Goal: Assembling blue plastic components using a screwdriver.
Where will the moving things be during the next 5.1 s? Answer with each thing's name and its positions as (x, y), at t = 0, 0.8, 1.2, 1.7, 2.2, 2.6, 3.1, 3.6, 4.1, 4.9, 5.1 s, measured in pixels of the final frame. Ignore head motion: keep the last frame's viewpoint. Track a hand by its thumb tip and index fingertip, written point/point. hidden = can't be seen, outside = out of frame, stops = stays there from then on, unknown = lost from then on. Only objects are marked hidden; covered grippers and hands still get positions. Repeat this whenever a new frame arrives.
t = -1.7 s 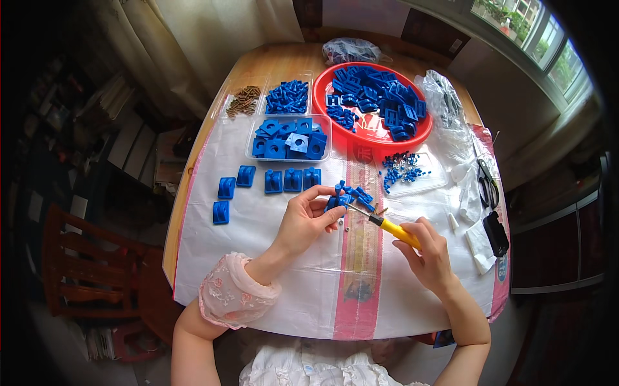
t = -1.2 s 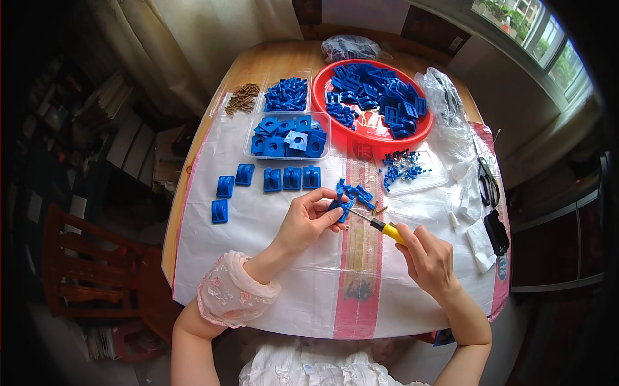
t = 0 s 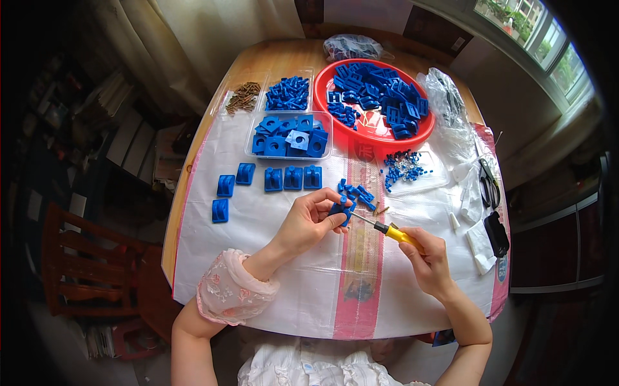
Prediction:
yellow-handled screwdriver: (389, 231) (390, 229) (416, 208) (406, 232) (411, 230) (410, 225) (410, 224) (413, 231) (409, 252) (403, 249) (401, 250)
blue plastic base with lever fitted: (340, 212) (341, 212) (339, 205) (369, 241) (374, 244) (375, 247) (375, 245) (378, 247) (374, 244) (264, 205) (258, 202)
left hand: (346, 216)/(348, 206) (347, 215)/(348, 204) (347, 217)/(344, 188) (368, 252)/(375, 214) (375, 259)/(374, 221) (380, 268)/(368, 238) (381, 267)/(371, 238) (373, 264)/(377, 231) (370, 254)/(379, 243) (264, 201)/(259, 195) (257, 198)/(251, 192)
right hand: (401, 244)/(400, 233) (402, 240)/(399, 235) (420, 223)/(412, 222) (379, 255)/(383, 237) (386, 249)/(387, 243) (389, 244)/(387, 240) (390, 242)/(390, 240) (389, 248)/(390, 242) (382, 260)/(387, 242) (386, 254)/(388, 246) (386, 255)/(386, 249)

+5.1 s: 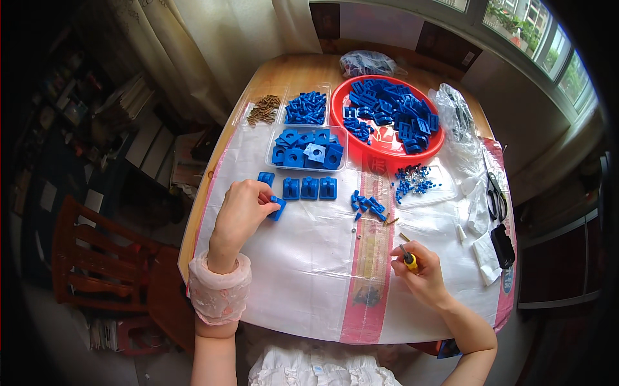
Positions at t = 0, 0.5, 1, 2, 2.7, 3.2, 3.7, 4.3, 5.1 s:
yellow-handled screwdriver: (409, 259) (406, 260) (405, 260) (406, 253) (407, 252) (405, 251) (405, 251) (404, 251) (424, 238)
blue plastic base with lever fitted: (277, 208) (274, 207) (274, 207) (274, 207) (274, 207) (273, 210) (273, 190) stops
blue plastic base: (265, 180) (265, 180) (266, 182) (345, 247) stops
left hand: (276, 206)/(270, 199) (259, 200)/(257, 191) (263, 191)/(270, 169) (342, 260)/(358, 224) (335, 244)/(336, 222) (271, 206)/(273, 194) (273, 184)/(270, 177) (275, 184)/(275, 171) (349, 239)/(351, 230)
right hand: (395, 264)/(395, 258) (392, 265)/(394, 263) (391, 265)/(393, 264) (394, 257)/(394, 254) (395, 256)/(396, 254) (395, 256)/(396, 254) (395, 257)/(396, 254) (394, 257)/(395, 255) (414, 236)/(414, 235)

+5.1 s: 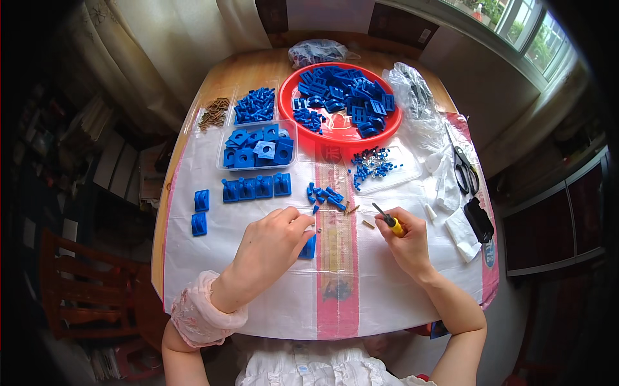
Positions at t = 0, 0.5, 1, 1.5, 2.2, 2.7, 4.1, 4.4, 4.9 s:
yellow-handled screwdriver: (391, 222) (392, 215) (389, 216) (388, 215) (396, 234) (409, 229) (239, 298) (226, 289) (243, 297)
left hand: (309, 234)/(310, 225) (307, 240)/(305, 223) (332, 211)/(334, 206) (329, 207)/(332, 203) (348, 221)/(351, 217) (362, 213)/(363, 197) unknown
right hand: (379, 221)/(380, 221) (380, 218)/(381, 215) (380, 219)/(381, 217) (379, 220)/(381, 217) (372, 231)/(374, 225) (384, 225)/(379, 224) (216, 310)/(237, 326) (207, 306)/(217, 307) (226, 311)/(241, 317)

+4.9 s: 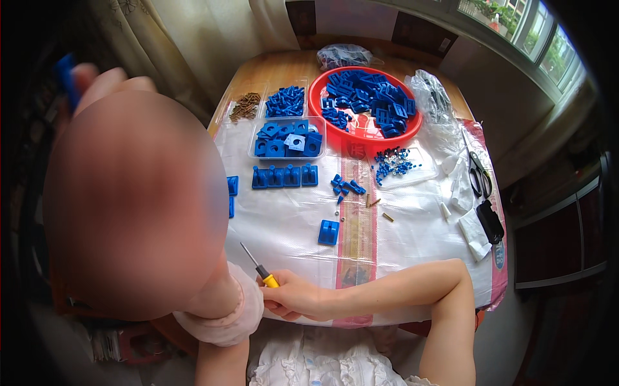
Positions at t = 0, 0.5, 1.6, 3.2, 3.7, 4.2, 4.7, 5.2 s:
yellow-handled screwdriver: (266, 277) (389, 216) (356, 212) (362, 210) (396, 199) (392, 208) (406, 211) (411, 225)
small blue plastic lever: (69, 79) hidden (337, 221) (336, 226) (331, 232) (324, 220) (313, 229) (316, 230)
brass screw: (388, 217) hidden hidden hidden hidden hidden (378, 229) (372, 232)
left hand: (66, 111)/(76, 78) (329, 228)/(318, 224) (332, 243)/(333, 223) (334, 241)/(334, 219) (334, 246)/(337, 220) (332, 248)/(347, 219) (319, 260)/(341, 229) (321, 260)/(343, 231)
right hand: (248, 289)/(261, 298) (357, 225)/(358, 222) (337, 228)/(340, 226) (345, 228)/(347, 214) (392, 215)/(397, 213) (389, 220)/(393, 216) (382, 234)/(388, 232) (378, 242)/(384, 241)

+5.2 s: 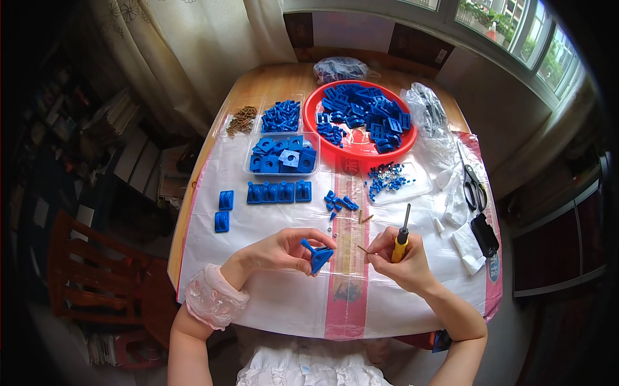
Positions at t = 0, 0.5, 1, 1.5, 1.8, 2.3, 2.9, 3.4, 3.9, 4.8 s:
yellow-handled screwdriver: (401, 241) (390, 243) (388, 252) (387, 251) (384, 252) (382, 252) (374, 256) stops
blue plastic base: (320, 260) (330, 246) (325, 245) (326, 248) (326, 248) (325, 249) (328, 250) (327, 250) (328, 250) (335, 254)
small blue plastic lever: (308, 246) (327, 230) (323, 230) (324, 233) (326, 233) (327, 232) (328, 234) (327, 233) (328, 234) (331, 238)
brass screw: (363, 249) (361, 250) (355, 256) (355, 255) (353, 256) (351, 257) (347, 264) stops
left hand: (312, 276)/(334, 247) (326, 236)/(337, 232) (320, 230)/(329, 232) (323, 232)/(331, 234) (325, 233)/(331, 238) (325, 232)/(331, 239) (325, 233)/(332, 239) (326, 232)/(331, 238) (326, 234)/(330, 236) (330, 244)/(339, 238)
right hand: (369, 258)/(374, 257) (365, 256)/(371, 255) (362, 267)/(370, 264) (361, 263)/(366, 261) (360, 266)/(367, 264) (358, 267)/(366, 265) (355, 269)/(355, 266) stops

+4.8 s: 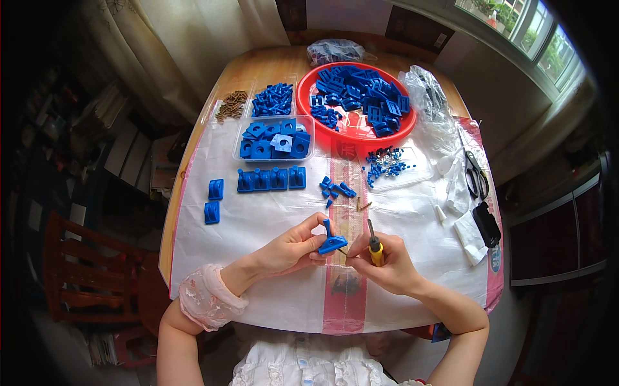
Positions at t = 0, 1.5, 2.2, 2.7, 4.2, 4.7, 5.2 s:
yellow-handled screwdriver: (375, 247) (376, 242) (376, 239) (381, 227) (387, 236) stops
blue plastic base: (333, 245) (340, 243) (340, 241) (347, 251) (354, 247) (353, 241) (354, 241)
small blue plastic lever: (328, 228) (335, 237) (333, 240) (339, 247) (364, 244) (360, 242) (361, 240)
small silver nut: hidden (325, 218) (325, 218) (325, 218) hidden (343, 223) (344, 220)
left hand: (326, 235)/(336, 228) (333, 243)/(339, 235) (338, 247)/(340, 237) (341, 253)/(344, 244) (327, 220)/(326, 214) (340, 227)/(343, 219) (340, 226)/(343, 221)
right hand: (352, 261)/(355, 259) (350, 252)/(357, 250) (353, 246)/(354, 245) (354, 250)/(361, 237) (360, 254)/(357, 236) (360, 252)/(358, 231) (362, 249)/(358, 229)

